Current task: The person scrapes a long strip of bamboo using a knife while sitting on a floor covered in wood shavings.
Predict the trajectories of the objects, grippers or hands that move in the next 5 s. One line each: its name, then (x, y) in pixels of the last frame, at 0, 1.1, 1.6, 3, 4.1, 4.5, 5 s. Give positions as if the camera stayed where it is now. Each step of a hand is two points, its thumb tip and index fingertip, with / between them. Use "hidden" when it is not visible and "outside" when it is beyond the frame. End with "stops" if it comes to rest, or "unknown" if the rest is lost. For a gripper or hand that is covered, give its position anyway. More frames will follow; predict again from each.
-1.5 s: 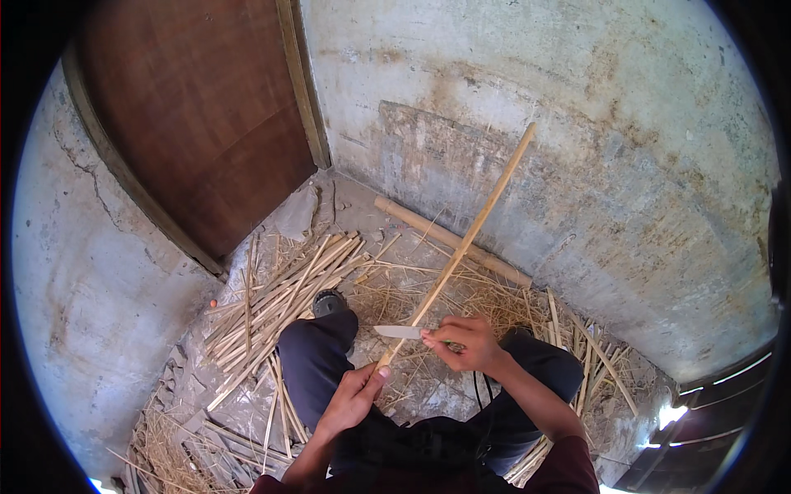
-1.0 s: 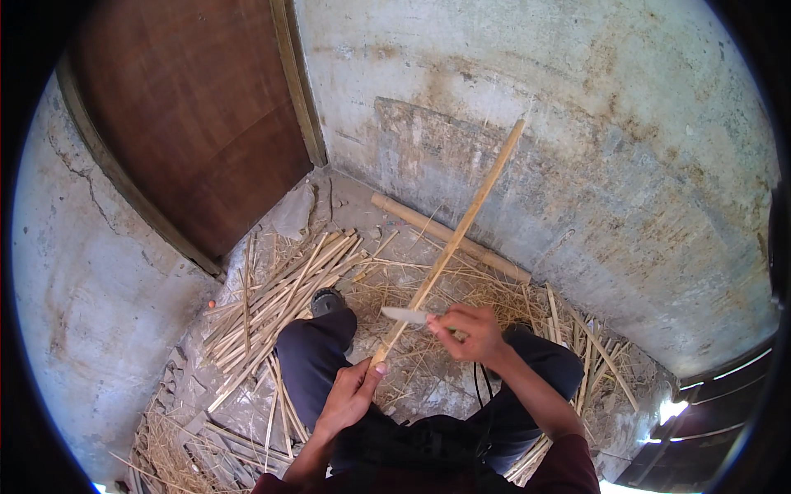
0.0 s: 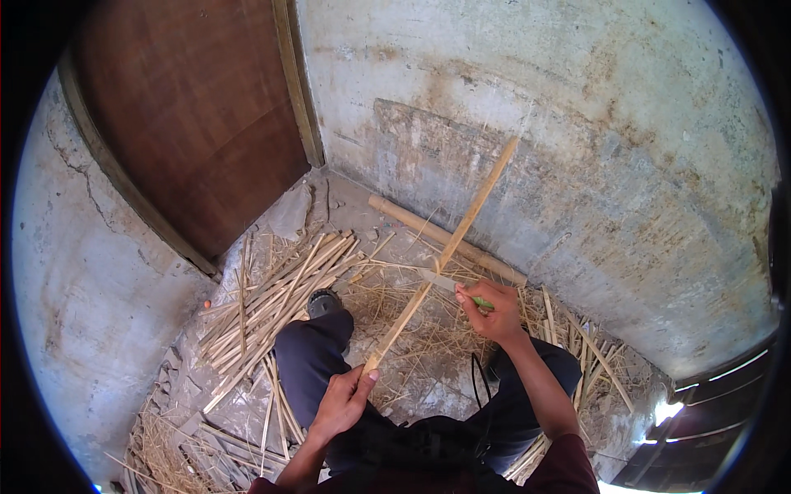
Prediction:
long bamboo strip: (445, 257) (446, 287) (441, 303) (393, 329) (447, 210) (457, 206) (462, 211)
green-handled knife: (456, 288) (493, 252) (517, 237) (476, 270) (427, 306) (419, 319) (416, 325)
left hand: (374, 371)/(366, 388) (366, 400)/(362, 408) (358, 410)/(351, 420) (350, 366)/(335, 370) (374, 338)/(373, 354) (390, 340)/(387, 351) (394, 344)/(388, 347)
right hand: (461, 294)/(461, 293) (498, 256)/(498, 256) (514, 236)/(515, 237) (467, 271)/(467, 264) (440, 313)/(441, 293) (429, 333)/(425, 321) (425, 341)/(418, 329)

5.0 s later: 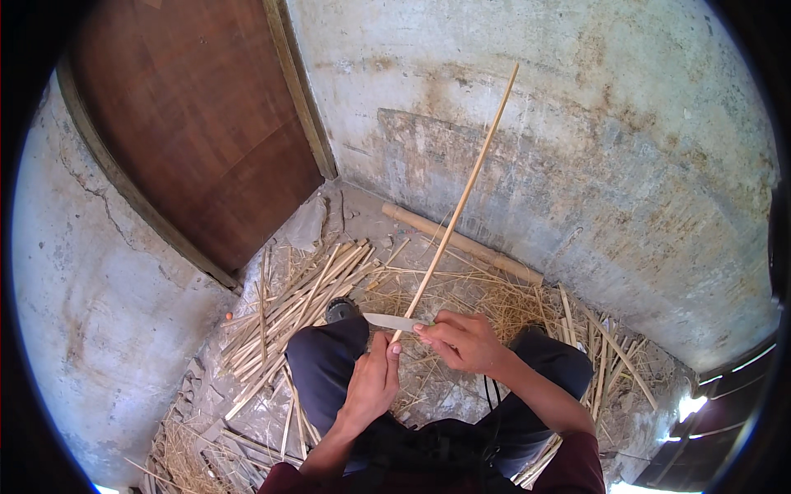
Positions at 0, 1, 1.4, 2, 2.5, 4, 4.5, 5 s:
long bamboo strip: (457, 212) (453, 218) (456, 221) (437, 233) (469, 231) (474, 273) (468, 304) (424, 266)
green-handled knife: (415, 326) (434, 299) (419, 319) (464, 272) (434, 298) (530, 219) (554, 208) (554, 281)
left hand: (396, 345)/(391, 349) (394, 355)/(389, 361) (398, 352)/(390, 355) (388, 362)/(382, 365) (400, 363)/(391, 366) (397, 393)/(391, 393) (390, 406)/(380, 405) (368, 376)/(362, 376)
right hand: (426, 342)/(417, 329) (444, 313)/(440, 305) (426, 332)/(418, 321) (464, 282)/(462, 276) (444, 312)/(439, 303) (528, 223)/(529, 227) (551, 205)/(551, 207) (554, 291)/(561, 294)

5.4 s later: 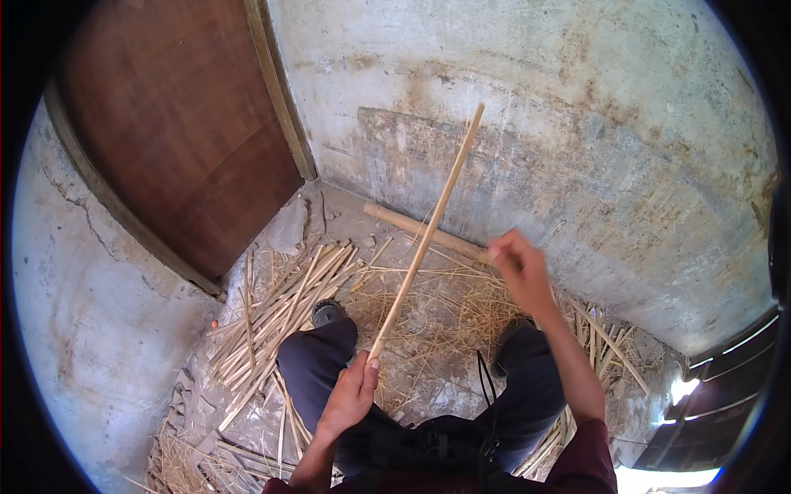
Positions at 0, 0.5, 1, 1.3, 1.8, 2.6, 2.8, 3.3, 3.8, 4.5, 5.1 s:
long bamboo strip: (428, 236) (467, 215) (463, 219) (469, 220) (458, 227) (472, 239) (470, 239) (460, 254) (451, 279) (458, 298) (425, 244)
green-handled knife: (494, 254) (422, 326) (419, 327) (438, 308) (427, 323) (466, 286) (466, 283) (489, 240) (515, 211) (569, 216) (524, 209)
left hand: (375, 361)/(373, 372) (394, 356)/(399, 368) (397, 361)/(390, 366) (400, 364)/(392, 369) (392, 367)/(388, 372) (397, 374)/(395, 377) (395, 376)/(393, 380) (387, 386)/(384, 390) (382, 398)/(377, 405) (374, 408)/(375, 413) (370, 372)/(372, 381)
right hand: (492, 253)/(494, 249) (425, 342)/(425, 333) (424, 341)/(425, 335) (451, 315)/(453, 311) (435, 334)/(437, 331) (466, 302)/(470, 302) (470, 295)/(475, 294) (488, 253)/(492, 253) (510, 212)/(513, 214) (554, 209)/(555, 210) (525, 214)/(523, 215)

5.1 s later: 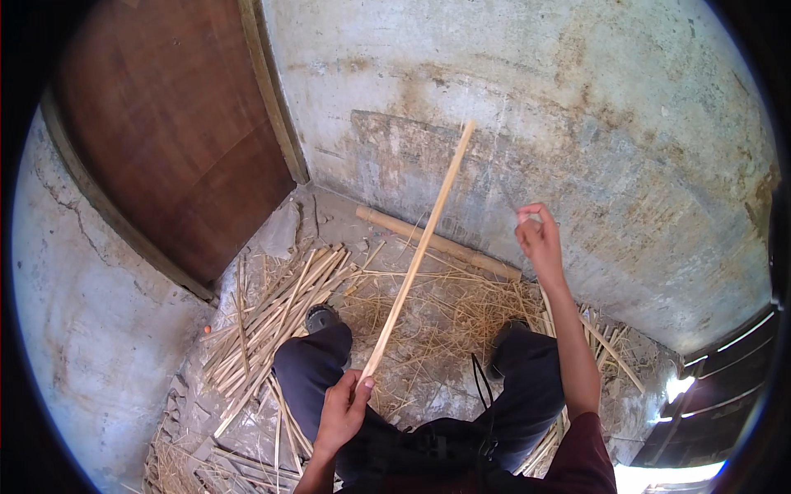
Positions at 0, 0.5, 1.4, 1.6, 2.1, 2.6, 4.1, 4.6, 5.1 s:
long bamboo strip: (420, 249) (446, 234) (453, 230) (452, 228) (443, 233) (443, 268) (444, 238) (485, 231) (492, 243)
green-handled knife: (519, 214) (423, 332) (417, 346) (417, 347) (432, 321) (488, 237) (508, 239) (438, 329) (432, 351)
left hand: (367, 379)/(369, 388) (389, 374)/(384, 378) (390, 378)/(391, 392) (389, 379)/(390, 393) (382, 388)/(380, 403) (375, 410)/(375, 424) (371, 376)/(374, 381) (394, 382)/(396, 357) (400, 385)/(403, 370)
right hand: (520, 219)/(518, 219) (429, 345)/(427, 334) (424, 355)/(426, 349) (424, 354)/(424, 349) (441, 323)/(446, 323) (491, 241)/(496, 243) (504, 247)/(508, 244) (440, 345)/(442, 334) (437, 362)/(436, 353)

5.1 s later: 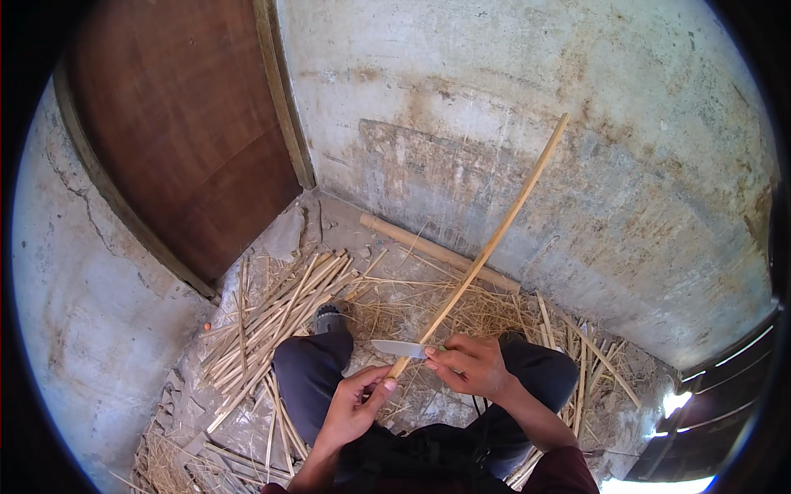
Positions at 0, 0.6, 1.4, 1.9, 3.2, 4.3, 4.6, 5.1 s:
long bamboo strip: (488, 251) (498, 250) (498, 252) (486, 285) (493, 274) (490, 245) (494, 251) (490, 252)
green-handled knife: (426, 352) (429, 361) (435, 359) (518, 278) (503, 297) (427, 370) (440, 358) (471, 329)
left hand: (394, 384)/(397, 370) (399, 392)/(405, 377) (393, 402)/(398, 388) (385, 417)/(389, 404) (388, 412)/(401, 402) (394, 398)/(404, 382) (400, 405)/(404, 385) (396, 408)/(400, 390)
right hand: (430, 363)/(430, 354) (434, 369)/(433, 363) (440, 366)/(440, 360) (517, 284)/(519, 283) (500, 311)/(501, 314) (433, 378)/(433, 374) (444, 366)/(449, 362) (467, 343)/(472, 339)

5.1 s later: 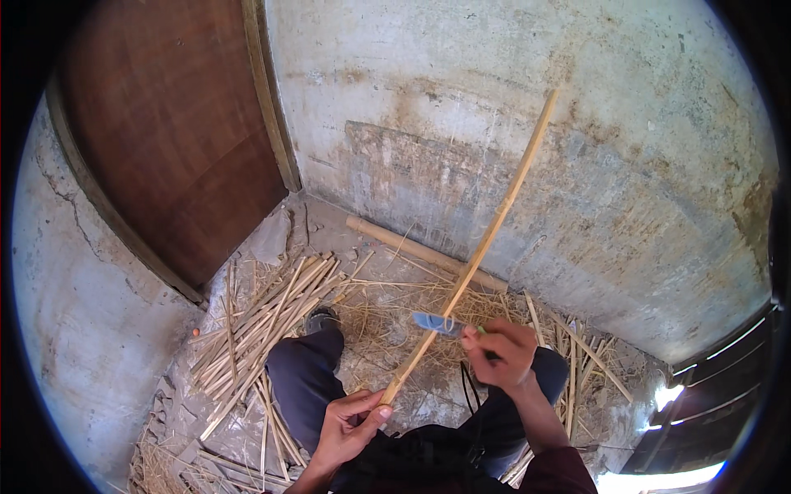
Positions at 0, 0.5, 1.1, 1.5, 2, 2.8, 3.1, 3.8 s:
long bamboo strip: (480, 253) (469, 275) (453, 294) (450, 318) (383, 321) (378, 322) (361, 317) (333, 200)
green-handled knife: (462, 330) (496, 284) (531, 222) (549, 206) (548, 250) (482, 263) (470, 261) (481, 254)
left hand: (390, 411)/(393, 392) (381, 418)/(383, 401) (367, 424)/(374, 413) (362, 432)/(368, 424) (336, 392)/(330, 382) (346, 343)/(339, 333) (331, 321)/(325, 320) (409, 299)/(405, 275)
right hand: (459, 343)/(464, 339) (506, 283)/(510, 284) (526, 221)/(529, 223) (540, 202)/(543, 205) (533, 252)/(542, 245) (473, 262)/(478, 257) (457, 291)/(471, 281) (454, 279)/(468, 272)

